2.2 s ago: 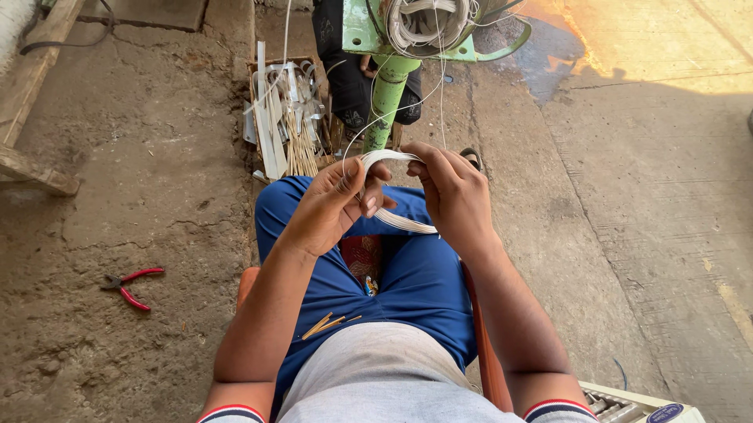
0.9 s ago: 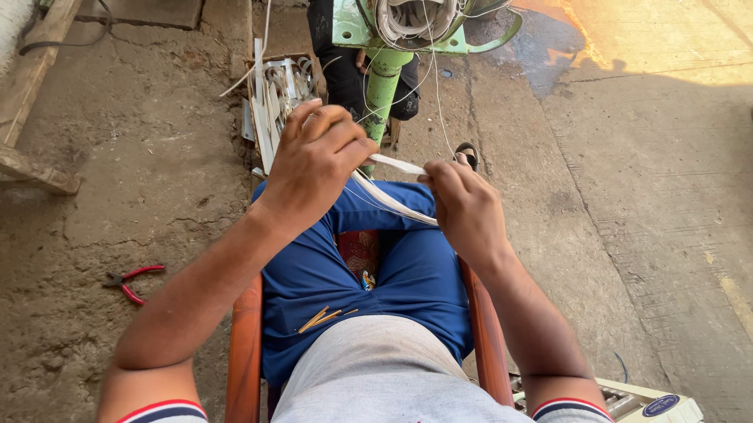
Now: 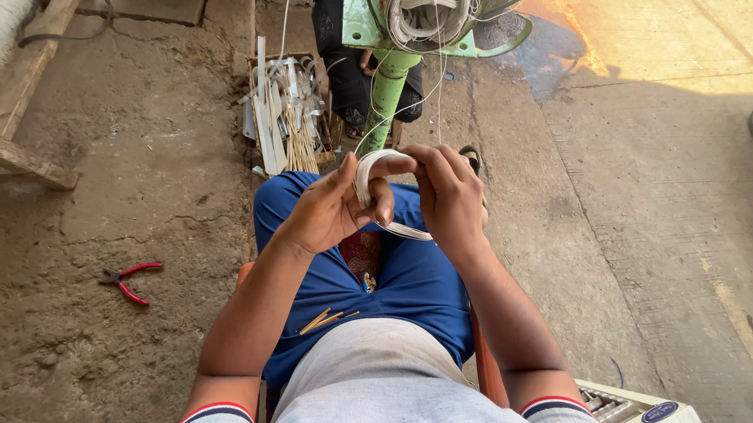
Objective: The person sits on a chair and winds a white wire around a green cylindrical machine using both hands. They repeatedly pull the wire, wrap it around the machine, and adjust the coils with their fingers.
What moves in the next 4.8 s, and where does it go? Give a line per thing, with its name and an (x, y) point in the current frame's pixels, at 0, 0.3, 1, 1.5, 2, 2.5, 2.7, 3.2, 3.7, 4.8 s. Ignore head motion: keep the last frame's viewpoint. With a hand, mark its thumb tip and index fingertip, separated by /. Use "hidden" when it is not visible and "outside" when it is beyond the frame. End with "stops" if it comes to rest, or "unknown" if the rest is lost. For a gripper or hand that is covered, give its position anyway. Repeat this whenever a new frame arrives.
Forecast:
white wire coil: (395, 193) (396, 190) (386, 176) (391, 164) (386, 159) (388, 160) (391, 163) (388, 153) (399, 157) (432, 115)
left hand: (347, 159)/(402, 174) (354, 161)/(383, 177) (338, 138)/(373, 159) (363, 135)/(401, 115) (359, 123)/(393, 96) (375, 148)/(399, 109) (375, 146)/(398, 107) (370, 137)/(394, 99) (359, 121)/(393, 98) (420, 39)/(452, 44)
right hand: (415, 163)/(408, 149) (404, 161)/(407, 148) (388, 146)/(383, 128) (414, 142)/(417, 126) (418, 156)/(411, 147) (407, 130)/(415, 123) (407, 128)/(411, 129) (407, 138)/(412, 121) (441, 128)/(450, 118) (449, 122)/(456, 76)

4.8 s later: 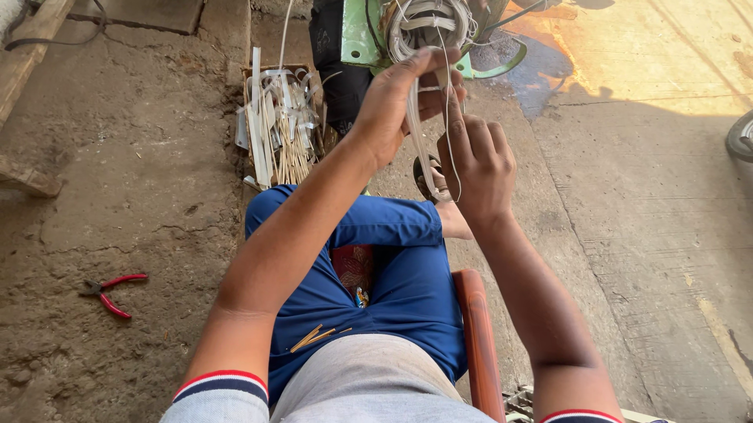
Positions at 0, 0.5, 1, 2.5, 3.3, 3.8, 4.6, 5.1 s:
white wire coil: (432, 127) (442, 123) (437, 123) (444, 95) (446, 89) (447, 88) (444, 89) (436, 79)
left hand: (421, 54)/(451, 59) (429, 62)/(450, 59) (422, 61)/(448, 51) (407, 79)/(420, 45) (397, 68)/(395, 50) (404, 67)/(401, 54) (400, 69)/(398, 55) (397, 68)/(391, 50)
right hand: (447, 134)/(456, 90) (472, 114)/(467, 71) (466, 118)/(461, 73) (457, 46)/(462, 32) (466, 56)/(459, 39) (471, 60)/(466, 37) (465, 70)/(457, 41) (454, 54)/(461, 50)

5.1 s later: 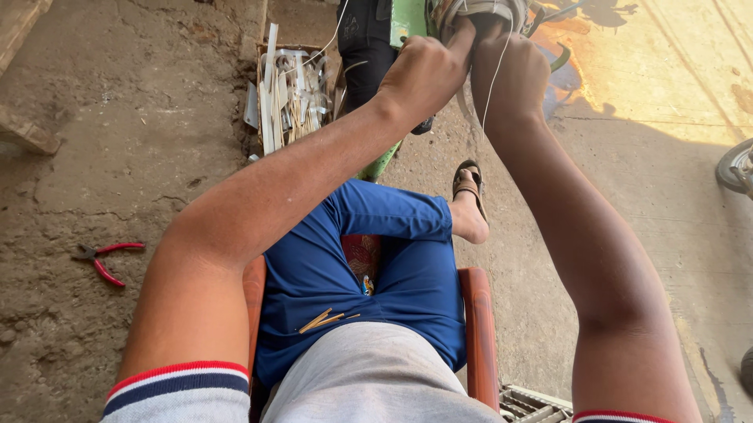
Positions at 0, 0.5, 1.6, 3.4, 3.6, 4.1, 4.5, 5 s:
white wire coil: (473, 76) (474, 79) (466, 55) (472, 65) (470, 65) stops
left hand: (435, 60)/(432, 41) (432, 56)/(432, 35) outside outside/(513, 6) outside/(510, 17) outside/(523, 18) outside/(529, 0) outside
right hand: (495, 53)/(503, 49) (495, 64)/(499, 48) (437, 44)/(444, 15) (491, 86)/(471, 31) (491, 73)/(476, 39) (493, 71)/(490, 37) (500, 65)/(489, 30) (498, 70)/(479, 33)

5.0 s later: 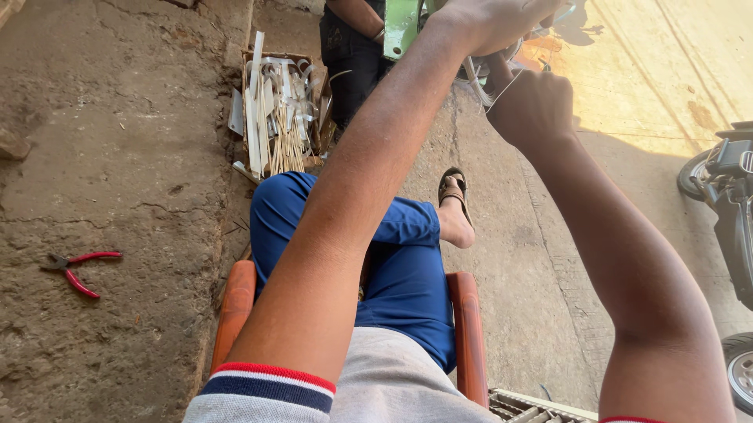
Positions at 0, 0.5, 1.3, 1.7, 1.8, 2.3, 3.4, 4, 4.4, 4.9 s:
white wire coil: (476, 76) (473, 73) (477, 72) (488, 62) (481, 53) (470, 58) (463, 56) (451, 56) (453, 58) (458, 59)
left hand: outside/(539, 22) outside/(537, 27) outside/(528, 31) (479, 15)/(474, 5) (450, 23)/outside (433, 71)/(446, 59) (430, 50)/(423, 45) (404, 50)/(409, 40) (422, 52)/(420, 51) (440, 72)/(431, 56)
right hand: (504, 88)/(487, 52) (502, 81)/(498, 53) (499, 73)/(495, 57) (490, 92)/(494, 43) (491, 91)/(497, 43) (476, 95)/(481, 66) (483, 73)/(487, 60) (467, 70)/(473, 60) (481, 78)/(472, 59) (456, 86)/(474, 69)

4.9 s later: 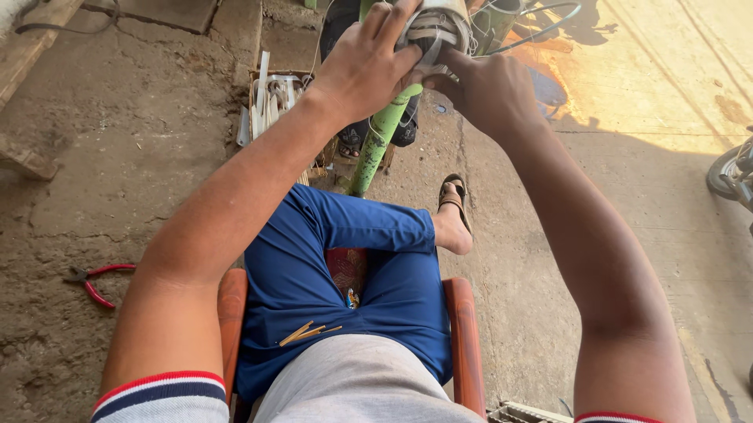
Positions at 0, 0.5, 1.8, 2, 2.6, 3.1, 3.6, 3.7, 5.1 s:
white wire coil: (431, 56) (429, 57) (434, 58) (436, 52) hidden hidden hidden hidden (422, 72)
thin wooden stick: (296, 333) (296, 333) (296, 333) (296, 333) (296, 333) (296, 333) (306, 312) (308, 306) (355, 290)
left hand: (414, 70)/(405, 55) (402, 61)/(397, 52) (417, 64)/(402, 52) (412, 53)/(405, 46) (299, 242)/(305, 223) (298, 322)/(291, 312) (294, 318)/(285, 314) (293, 317)/(285, 312) (345, 295)/(345, 292)
right hand: (430, 83)/(448, 64) (439, 62)/(447, 56) (444, 69)/(456, 46) (441, 58)/(462, 49) (409, 245)/(409, 223) (324, 310)/(326, 299) (326, 302)/(326, 298) (332, 293)/(333, 290) (351, 303)/(345, 290)

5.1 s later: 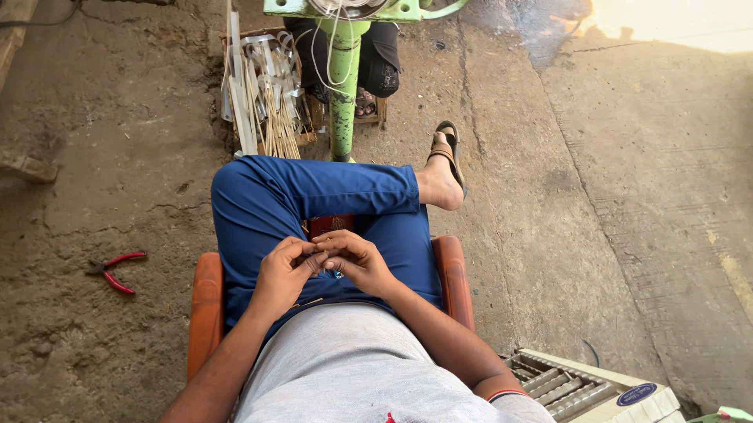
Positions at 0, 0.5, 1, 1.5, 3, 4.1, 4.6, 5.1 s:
white wire coil: (347, 7) (347, 7) (347, 7) (347, 7) outside hidden (363, 4) (363, 4)
thin wooden stick: (318, 248) (339, 264) (323, 270) (327, 240) (341, 222) stops
left hand: (323, 256)/(324, 253) (303, 241)/(307, 218) (354, 88)/(346, 58) (343, 81)/(335, 75) (367, 40)/outside (367, 39)/(365, 1) (362, 37)/outside (358, 41)/outside
right hand: (329, 263)/(322, 251) (342, 252)/(340, 249) (331, 278)/(326, 271) (351, 234)/(343, 230) (362, 220)/(363, 217) stops

